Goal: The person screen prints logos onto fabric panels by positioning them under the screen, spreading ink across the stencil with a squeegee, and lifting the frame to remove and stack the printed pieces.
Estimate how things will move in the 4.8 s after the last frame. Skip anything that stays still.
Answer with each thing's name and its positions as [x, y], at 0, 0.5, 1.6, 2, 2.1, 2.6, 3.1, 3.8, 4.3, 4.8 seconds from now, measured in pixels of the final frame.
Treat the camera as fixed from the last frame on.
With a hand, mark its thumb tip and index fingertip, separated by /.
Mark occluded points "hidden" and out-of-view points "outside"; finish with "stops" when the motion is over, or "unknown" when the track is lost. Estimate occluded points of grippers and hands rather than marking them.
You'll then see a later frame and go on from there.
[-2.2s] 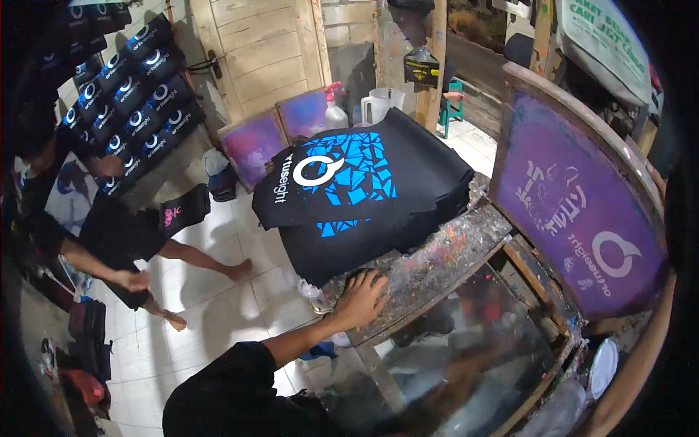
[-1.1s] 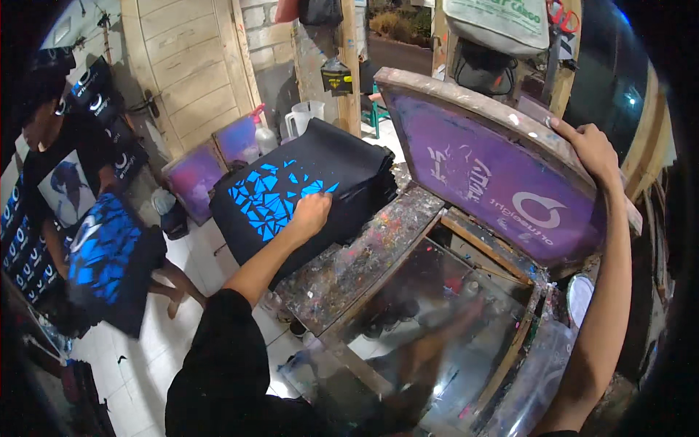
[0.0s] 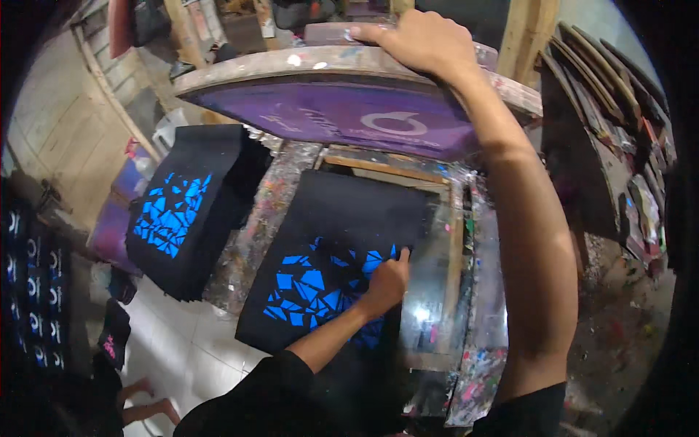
wooden screen printing frame with purple mesh: [355, 107] [368, 108] [370, 91] [342, 99] [362, 118] [344, 231] [350, 233] [346, 232] [331, 209] [348, 106]
wooden squeegee: [393, 39] [407, 39] [399, 38] [396, 38] [413, 72] [375, 285] [397, 214] [380, 260] [378, 259] [397, 47]
clear film with white logo: [488, 273] [449, 277] [395, 271] [427, 269] [471, 279] [507, 277] stops
black fabric panel with blue pattern: [333, 268] [350, 270] [378, 262] [354, 333] [354, 333] [354, 333] [354, 333] [354, 333] [354, 333] [374, 268]
left hand: [413, 278]/[418, 260] [353, 323]/[364, 299] [351, 304]/[361, 280] [406, 282]/[413, 267] [391, 251]/[400, 239] [308, 299]/[314, 294] [312, 310]/[318, 313] [310, 308]/[317, 314] [293, 280]/[295, 273] [344, 183]/[345, 172]
right hand: [360, 34]/[412, 35] [371, 24]/[426, 34] [375, 4]/[412, 1] [360, 34]/[419, 42] [361, 65]/[418, 73] [370, 288]/[372, 275] [388, 218]/[397, 206] [381, 257]/[389, 248] [357, 261]/[402, 254] [369, 51]/[433, 56]

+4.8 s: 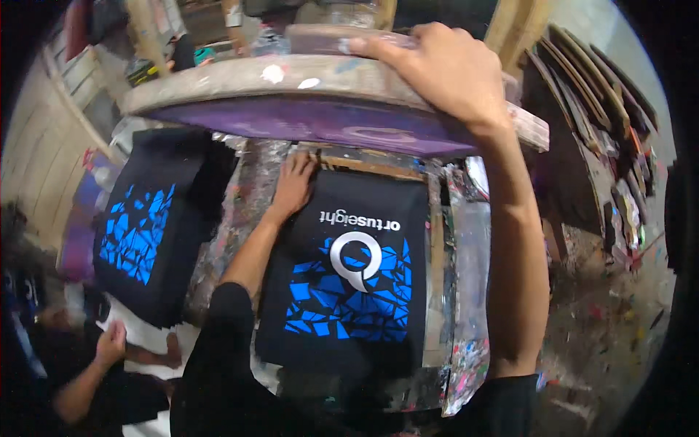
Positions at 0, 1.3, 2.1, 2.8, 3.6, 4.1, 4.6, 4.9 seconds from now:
wooden screen printing frame with purple mesh: [333, 111] [355, 109] [346, 85] [288, 224] [323, 250] [330, 239] [318, 234] [319, 235]
wooden squeegee: [393, 48] [409, 40] [390, 165] [370, 259] [358, 171] [369, 237] [378, 192] [366, 291]
clear film with white logo: [472, 268] [415, 273] [458, 279] stops
black fabric panel with blue pattern: [349, 271] [95, 378] hidden hidden hidden hidden hidden hidden
black fabric panel with blue pattern: hidden [345, 276] [355, 270] [339, 338] stops
left hand: [311, 184]/[312, 171] [321, 312]/[319, 280] [299, 318]/[301, 285] [271, 281]/[269, 261] [270, 320]/[276, 317] [280, 321]/[284, 322] stops
right hand: [365, 50]/[427, 60] [369, 22]/[426, 40] outside/[430, 13] [359, 260]/[385, 244] [358, 172]/[361, 160] [365, 239]/[370, 229] [372, 202]/[378, 196] [365, 289]/[370, 279]

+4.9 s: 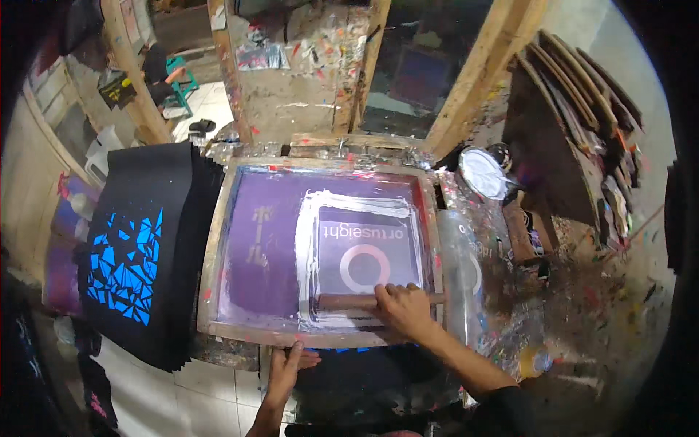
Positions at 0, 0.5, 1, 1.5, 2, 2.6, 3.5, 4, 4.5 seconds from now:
wooden screen printing frame with purple mesh: [322, 249] [303, 234] [301, 131] [324, 100] [338, 112] [363, 103] [356, 243] [347, 250] [329, 252]
wooden squeegee: [380, 302] [417, 255] [421, 74] [424, 42] [434, 55] [436, 31] [415, 236] [381, 250] [369, 210]
black fabric panel with blue pattern: [366, 366] [366, 366] [363, 277] [344, 284] [145, 271] [145, 271] hidden hidden hidden
black fabric panel with blue pattern: hidden hidden hidden hidden [358, 332] [363, 288] [451, 402] stops
left hand: [299, 341]/[301, 339] [355, 314]/[341, 296] [327, 193]/[326, 177] [264, 178]/[262, 177] [243, 277]/[235, 256] [314, 334]/[312, 301] [267, 295]/[256, 265] [302, 333]/[298, 324] [299, 340]/[302, 341]
right hand: [378, 300]/[383, 290] [397, 269]/[437, 255] [435, 78]/[474, 84] [428, 41]/[458, 51] [429, 45]/[462, 63] [408, 14]/[442, 37] [378, 246]/[410, 209] [373, 250]/[374, 239] [363, 214]/[360, 204]

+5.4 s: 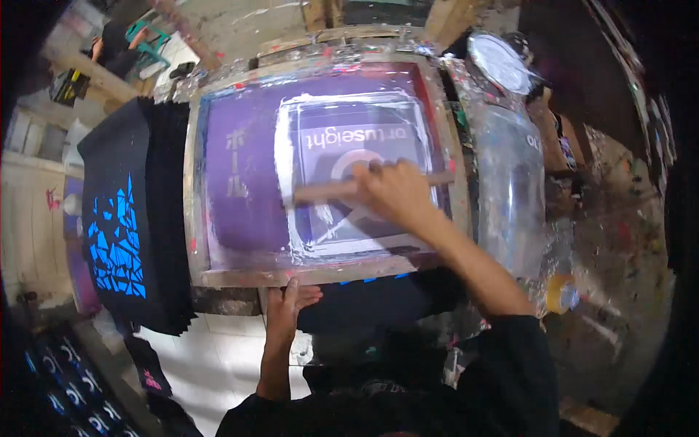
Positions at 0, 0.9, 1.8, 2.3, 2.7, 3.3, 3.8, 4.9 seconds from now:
wooden screen printing frame with purple mesh: [322, 173] [301, 10] [233, 14] outside outside [318, 111] [326, 163] [317, 171]
wooden squeegee: [369, 188] outside outside hidden outside [416, 37] [376, 206] [382, 205]
clear film with white logo: [509, 191] [509, 191] [488, 188] [401, 199] [515, 191] stops
black fabric panel with blue pattern: [377, 300] [349, 193] [142, 213] [142, 213] [142, 213] [142, 213] hidden hidden
black fabric panel with blue pattern: hidden hidden [351, 213] [367, 208] [371, 197] [380, 298] stops
left hand: [293, 277]/[299, 274] [270, 109]/[269, 90] [486, 281]/[503, 251] [319, 263]/[309, 223] [319, 259]/[312, 218] [216, 214]/[217, 176] [290, 269]/[285, 254] [300, 274]/[306, 273]
right hand: [362, 187]/[366, 174] outside outside unknown

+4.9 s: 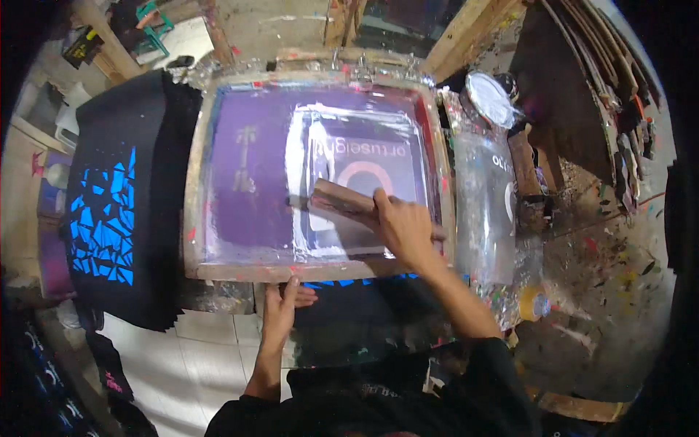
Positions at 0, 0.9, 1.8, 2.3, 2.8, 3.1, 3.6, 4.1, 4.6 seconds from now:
wooden screen printing frame with purple mesh: [317, 177] [340, 183] [339, 14] [360, 15] [387, 10] outside outside outside [348, 173]
wooden squeegee: [377, 213] [385, 240] outside outside outside outside outside outside [401, 202]
clear film with white logo: [486, 202] [486, 202] [486, 202] [486, 202] [409, 203] [375, 207] [375, 207] [387, 206] [491, 199]
black fabric panel with blue pattern: [371, 300] [371, 300] [237, 199] [124, 206] [124, 206] [124, 206] [124, 206] [124, 206] hidden
black fabric panel with blue pattern: hidden hidden [416, 239] [395, 241] [373, 220] [369, 210] [370, 209] [375, 301] [375, 301]
left hand: [293, 276]/[295, 276] [280, 274]/[284, 274] [84, 202]/[78, 204] [397, 246]/[408, 226] [313, 256]/[302, 216] [300, 260]/[297, 221] [293, 265]/[295, 232] [318, 246]/[312, 221] [277, 268]/[273, 242]
right hand: [368, 214]/[382, 205] [361, 250]/[386, 223] outside outside outside outside outside outside [373, 212]/[394, 172]

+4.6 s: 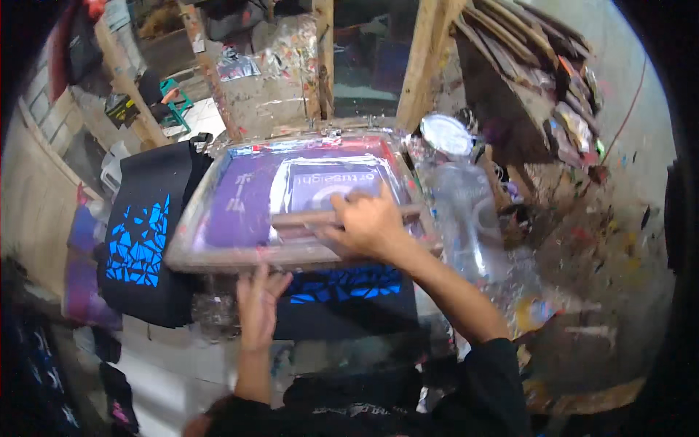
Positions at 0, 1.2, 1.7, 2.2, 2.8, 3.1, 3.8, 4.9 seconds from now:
wooden screen printing frame with purple mesh: [306, 202] [309, 225] [305, 222] [309, 220] [308, 226] [316, 221] [308, 102] [279, 98]
wooden squeegee: [347, 220] [351, 193] [350, 247] [346, 218] [343, 203] [352, 273] [325, 52] [314, 30]
black fabric panel with blue pattern: [347, 297] [347, 297] [347, 297] [347, 297] [347, 297] [347, 297] [332, 252] [183, 251]
left hand: [261, 265]/[263, 253] [289, 297]/[293, 300] [293, 295]/[295, 297] [290, 300]/[294, 304] [285, 299]/[290, 303] [287, 296]/[290, 296] [274, 179]/[274, 165] [89, 269]/[77, 268]
right hand: [326, 227]/[339, 200] [354, 192]/[353, 183] [342, 256]/[356, 245] [344, 219]/[346, 208] [337, 205]/[342, 194] [347, 277]/[348, 268] [296, 50]/[339, 51] [300, 40]/[347, 30]

